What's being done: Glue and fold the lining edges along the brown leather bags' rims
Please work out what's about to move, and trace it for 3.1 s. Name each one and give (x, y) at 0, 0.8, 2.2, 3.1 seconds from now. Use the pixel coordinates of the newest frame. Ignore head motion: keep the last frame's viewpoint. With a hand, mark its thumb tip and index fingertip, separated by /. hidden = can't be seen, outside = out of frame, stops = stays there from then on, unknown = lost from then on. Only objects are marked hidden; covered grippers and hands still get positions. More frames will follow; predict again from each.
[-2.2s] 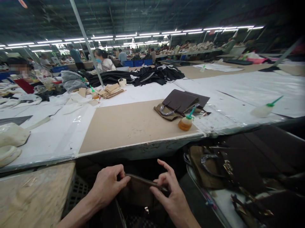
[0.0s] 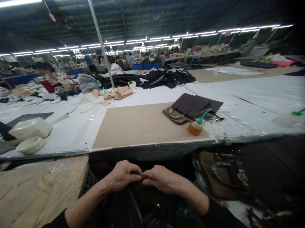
brown leather bag with olive lining: (143, 204) (136, 199) (145, 197) (147, 199)
left hand: (140, 177)/(142, 179) (118, 190)/(125, 182) (135, 181)/(134, 169) (134, 176)/(136, 176)
right hand: (144, 183)/(146, 186) (149, 180)/(145, 180) stops

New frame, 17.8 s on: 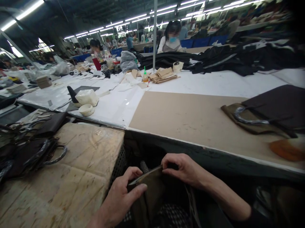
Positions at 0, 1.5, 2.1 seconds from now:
brown leather bag with olive lining: (160, 199) (166, 209) (158, 209)
left hand: (144, 183)/(144, 178) (143, 187)/(142, 191) (141, 178)/(137, 189)
right hand: (165, 171)/(166, 171) (171, 182)/(174, 182) (166, 176)/(169, 179)

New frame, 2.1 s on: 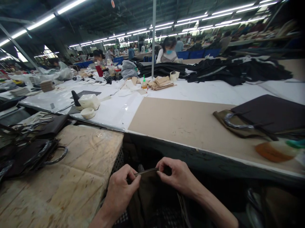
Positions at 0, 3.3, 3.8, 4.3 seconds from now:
brown leather bag with olive lining: (152, 201) hidden hidden (171, 182)

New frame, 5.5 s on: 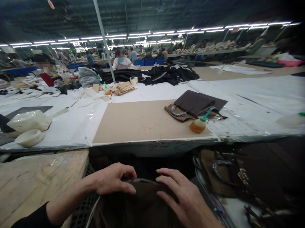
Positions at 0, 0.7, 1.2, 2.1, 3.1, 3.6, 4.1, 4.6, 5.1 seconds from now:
brown leather bag with olive lining: (136, 206) (134, 212) (134, 213) (129, 215) (139, 210) (147, 210) (151, 213) (147, 214) (143, 212)
left hand: (136, 193)/(136, 185) (135, 193)/(135, 184) (137, 193)/(136, 185) (135, 193)/(135, 186) (139, 191)/(132, 188) (140, 186)/(132, 185) (137, 194)/(130, 191) (134, 197)/(128, 194) (136, 192)/(130, 188)
right hand: (163, 189)/(157, 182) (159, 187)/(155, 189) (158, 195)/(155, 200) (154, 201)/(149, 199) (165, 186)/(161, 176) (169, 191)/(162, 185) (174, 193)/(164, 187) (169, 193)/(163, 190) (168, 192)/(162, 190)

